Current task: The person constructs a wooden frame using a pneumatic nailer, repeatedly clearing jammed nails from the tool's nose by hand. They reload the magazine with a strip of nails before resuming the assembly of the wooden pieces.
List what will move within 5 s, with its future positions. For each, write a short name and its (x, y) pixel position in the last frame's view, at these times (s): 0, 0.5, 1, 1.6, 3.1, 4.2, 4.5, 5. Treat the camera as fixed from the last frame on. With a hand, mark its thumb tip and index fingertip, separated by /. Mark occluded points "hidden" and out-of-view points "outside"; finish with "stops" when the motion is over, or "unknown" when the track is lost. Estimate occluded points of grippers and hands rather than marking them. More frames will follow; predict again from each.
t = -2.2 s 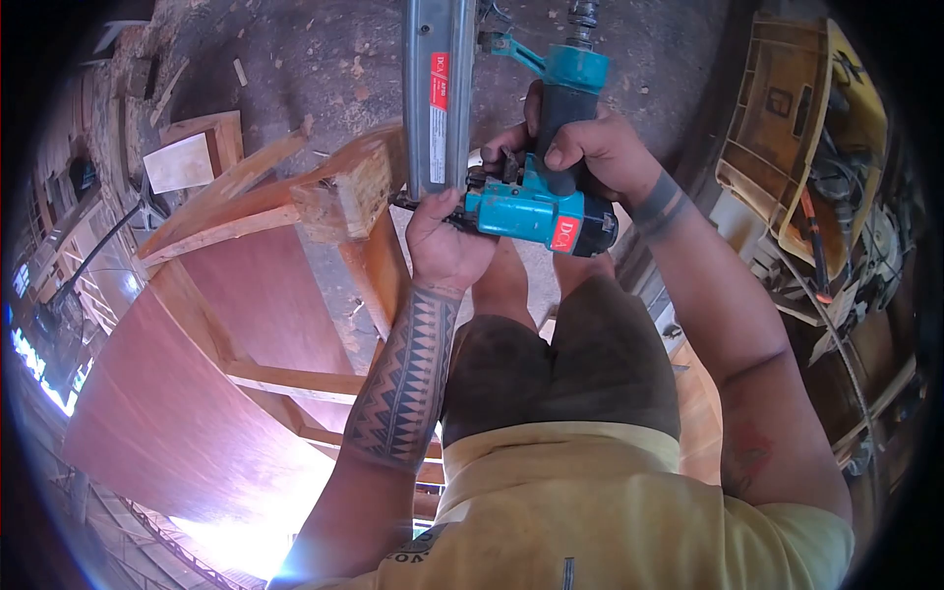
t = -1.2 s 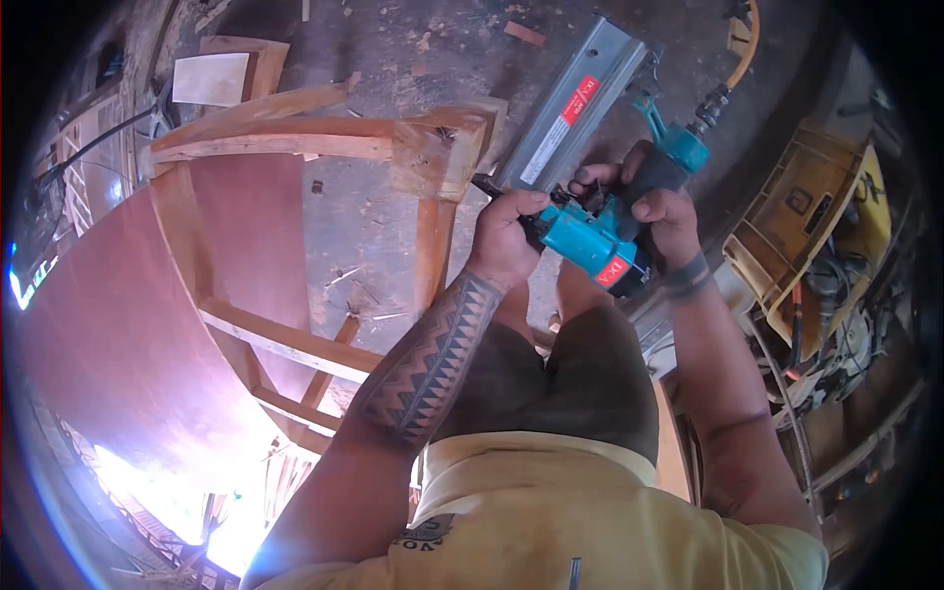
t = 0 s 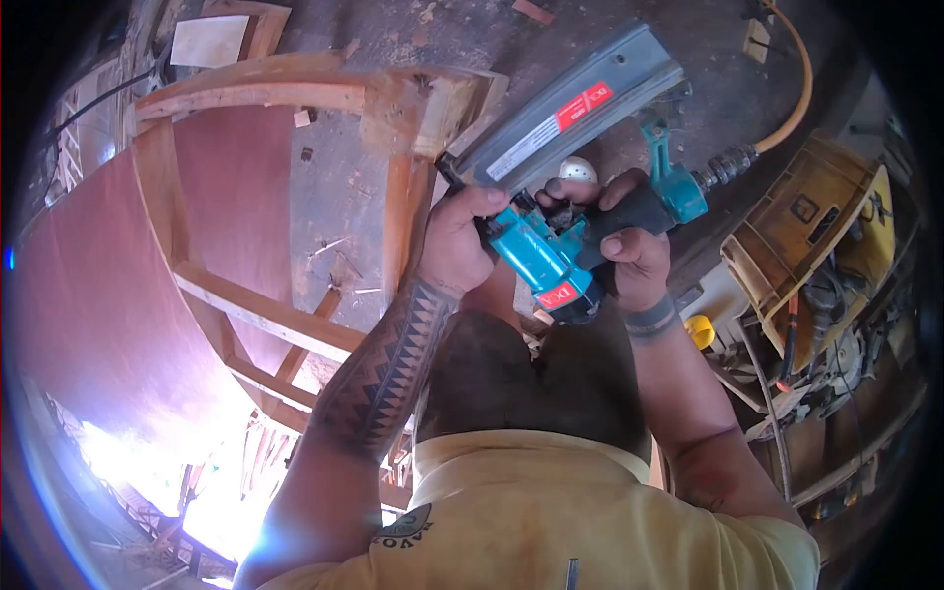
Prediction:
teal pneumatic nail gun: (558, 233) (552, 251) (538, 256) (547, 248) (553, 284) (598, 288) (601, 300) (606, 302)
left hand: (492, 195)/(524, 159) (481, 305)/(490, 288) (382, 170)/(453, 53) (377, 172)/(449, 69) (367, 176)/(440, 58) (551, 277)/(555, 239) (544, 283)/(554, 263) (544, 341)/(546, 327)
right hand: (617, 244)/(609, 202) (611, 252)/(601, 212) (598, 277)/(593, 239) (609, 255)/(601, 224) (601, 295)/(597, 262) (638, 301)/(625, 277) (638, 305)/(622, 279) (645, 304)/(630, 278)

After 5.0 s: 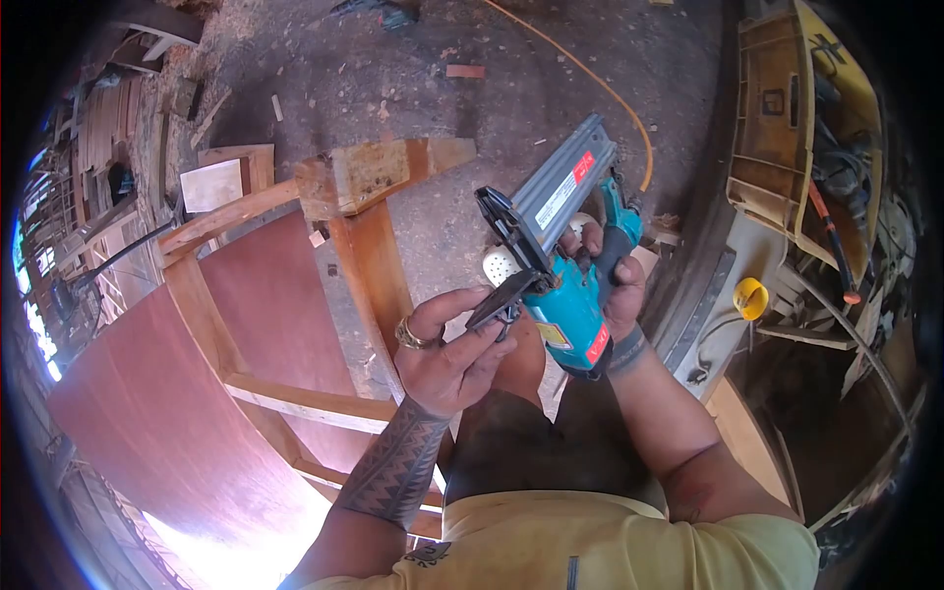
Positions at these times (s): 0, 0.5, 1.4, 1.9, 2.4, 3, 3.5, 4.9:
teal pneumatic nail gun: (568, 280) (572, 305) (536, 306) (535, 316) (526, 313) (535, 325) (523, 304) (550, 318)
left hand: (507, 340)/(498, 322) (508, 372)/(466, 331) (408, 289)/(444, 233) (415, 297)/(451, 241) (418, 271)/(411, 259) (461, 325)/(444, 291) (442, 238)/(494, 204) (530, 251)/(542, 255)
right hand: (625, 269)/(598, 250) (634, 293)/(605, 263) (602, 298)/(572, 266) (599, 319)/(571, 281) (591, 318)/(567, 287) (594, 323)/(565, 299) (566, 298)/(527, 270) (545, 407)/(561, 287)

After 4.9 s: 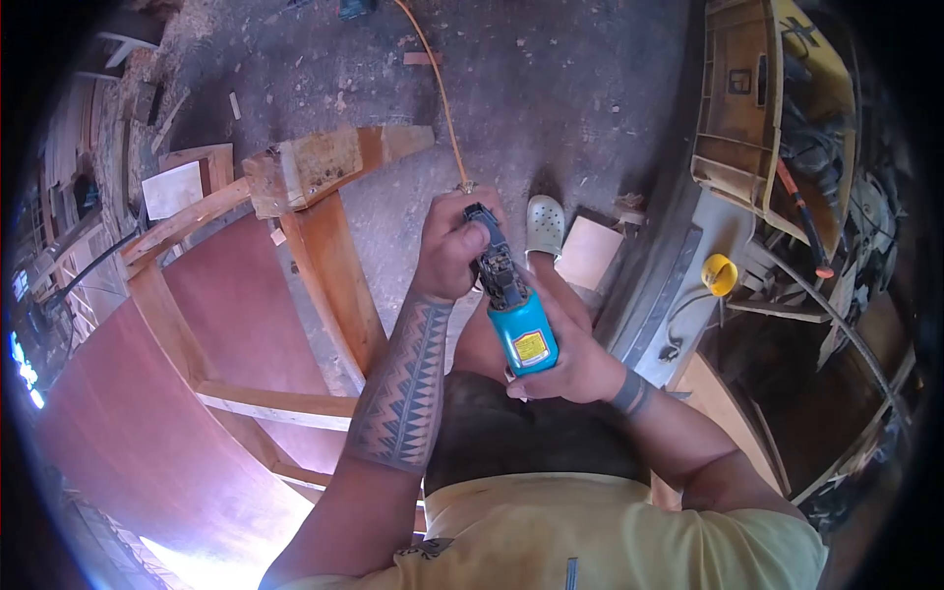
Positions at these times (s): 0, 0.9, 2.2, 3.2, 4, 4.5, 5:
teal pneumatic nail gun: (510, 302) (517, 292) (525, 281) (473, 242) (438, 228) stops
left hand: (483, 235)/(498, 239) (531, 211)/(506, 214) (529, 195)/(492, 209) (314, 309)/(318, 251) (320, 226)/(226, 150) (310, 231)/(232, 153) (304, 236)/(253, 147)
right hand: (512, 394)/(522, 271) (533, 278)/(555, 227) (544, 246)/(541, 216) (514, 239)/(511, 218) (484, 226)/(473, 209) (477, 211)/(475, 198) (472, 204)/(474, 202)

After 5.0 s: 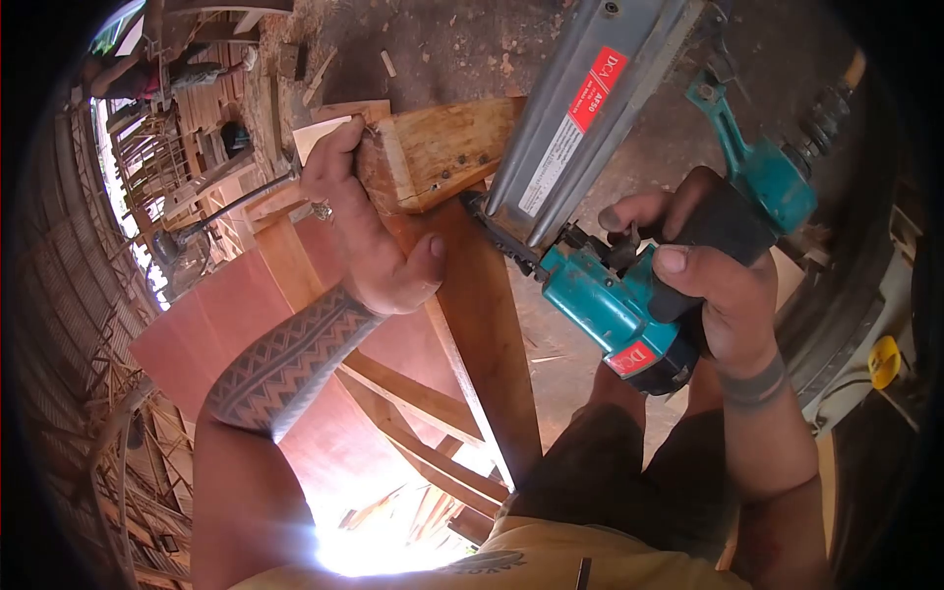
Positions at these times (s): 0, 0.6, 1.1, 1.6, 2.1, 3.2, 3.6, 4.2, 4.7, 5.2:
teal pneumatic nail gun: (612, 273) (610, 292) (614, 278) (605, 265) (591, 270) (596, 264) (597, 256) (609, 256) (604, 265) (614, 279)
left hand: (430, 236)/(351, 121) (445, 234)/(351, 120) (441, 230)/(356, 121) (583, 331)/(537, 229) (575, 346)/(552, 235) (548, 328)/(544, 227) (551, 329)/(546, 221) (572, 330)/(551, 232) (589, 325)/(542, 234) (640, 368)/(532, 249)
right hand: (672, 249)/(675, 244) (668, 297)/(669, 254) (682, 269)/(678, 237) (677, 274)/(665, 224) (664, 293)/(657, 229) (662, 295)/(658, 218) (669, 284)/(658, 212) (668, 293)/(665, 232) (667, 285)/(657, 225) (673, 279)/(660, 235)

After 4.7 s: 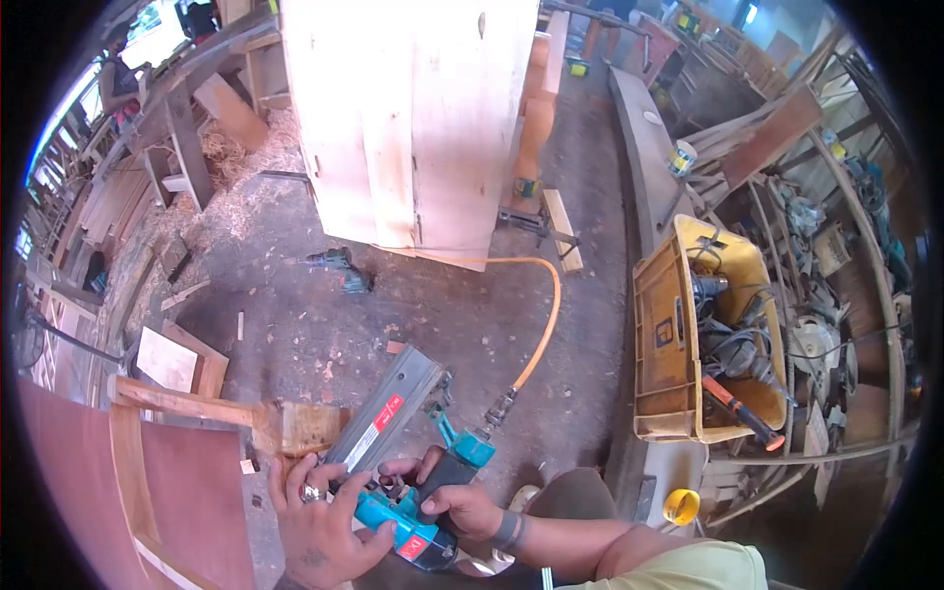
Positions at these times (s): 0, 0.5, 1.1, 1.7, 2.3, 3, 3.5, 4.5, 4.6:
teal pneumatic nail gun: (395, 499) (402, 508) (403, 509) (397, 502) (397, 503) (417, 516) (424, 520) (405, 513) (411, 507)
left hand: (391, 530)/(364, 482) (428, 557)/(357, 490) (430, 540)/(366, 489) (388, 533)/(378, 498) (382, 533)/(376, 490) (416, 544)/(380, 495) (337, 507)/(327, 510) (396, 519)/(399, 495) (407, 529)/(403, 488)
right hand: (430, 505)/(422, 480) (434, 504)/(424, 485) (434, 508)/(425, 488) (432, 502)/(427, 485) (428, 504)/(425, 488) (460, 520)/(449, 489) (481, 519)/(464, 493) (428, 530)/(412, 482) (424, 533)/(418, 474)

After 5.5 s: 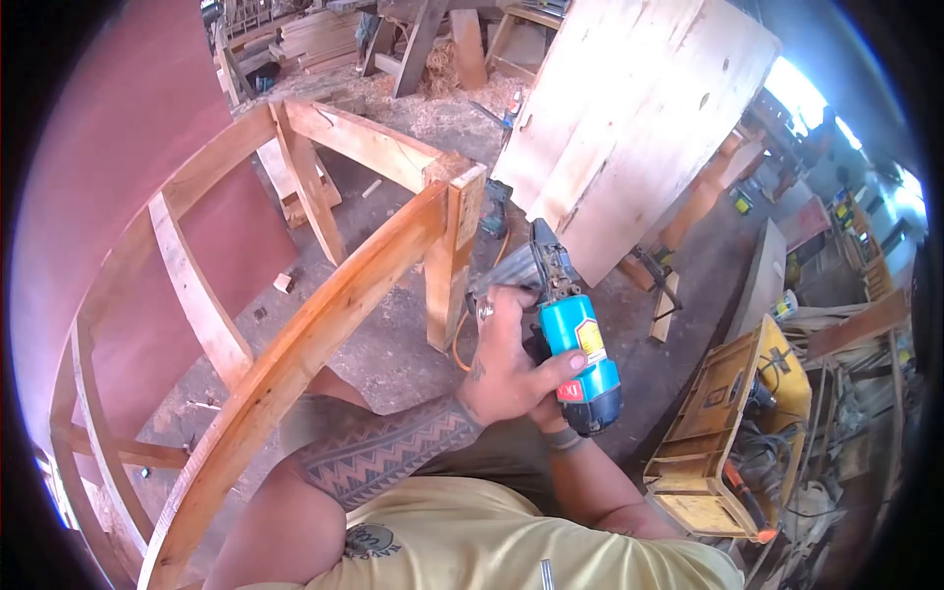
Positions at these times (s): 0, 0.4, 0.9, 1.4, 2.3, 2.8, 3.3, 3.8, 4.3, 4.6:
teal pneumatic nail gun: (568, 327) (553, 342) (523, 352) (499, 327) (493, 273) (503, 270) (504, 269) (531, 336) (516, 382) (510, 373)
left hand: (577, 358)/(543, 300) (483, 286)/(491, 271) (473, 314)/(475, 317) (492, 370)/(465, 304) (491, 288)/(488, 243) (503, 288)/(488, 239) (502, 285)/(490, 240) (488, 298)/(489, 264) (494, 344)/(501, 289) (494, 339)/(499, 291)
right hand: (529, 361)/(527, 344) (519, 379)/(524, 350) (504, 373)/(525, 334) (493, 369)/(517, 320) (528, 286)/(515, 246) (532, 279)/(519, 241) (536, 282)/(521, 237) (506, 359)/(538, 306) (508, 396)/(525, 355) (495, 393)/(522, 350)

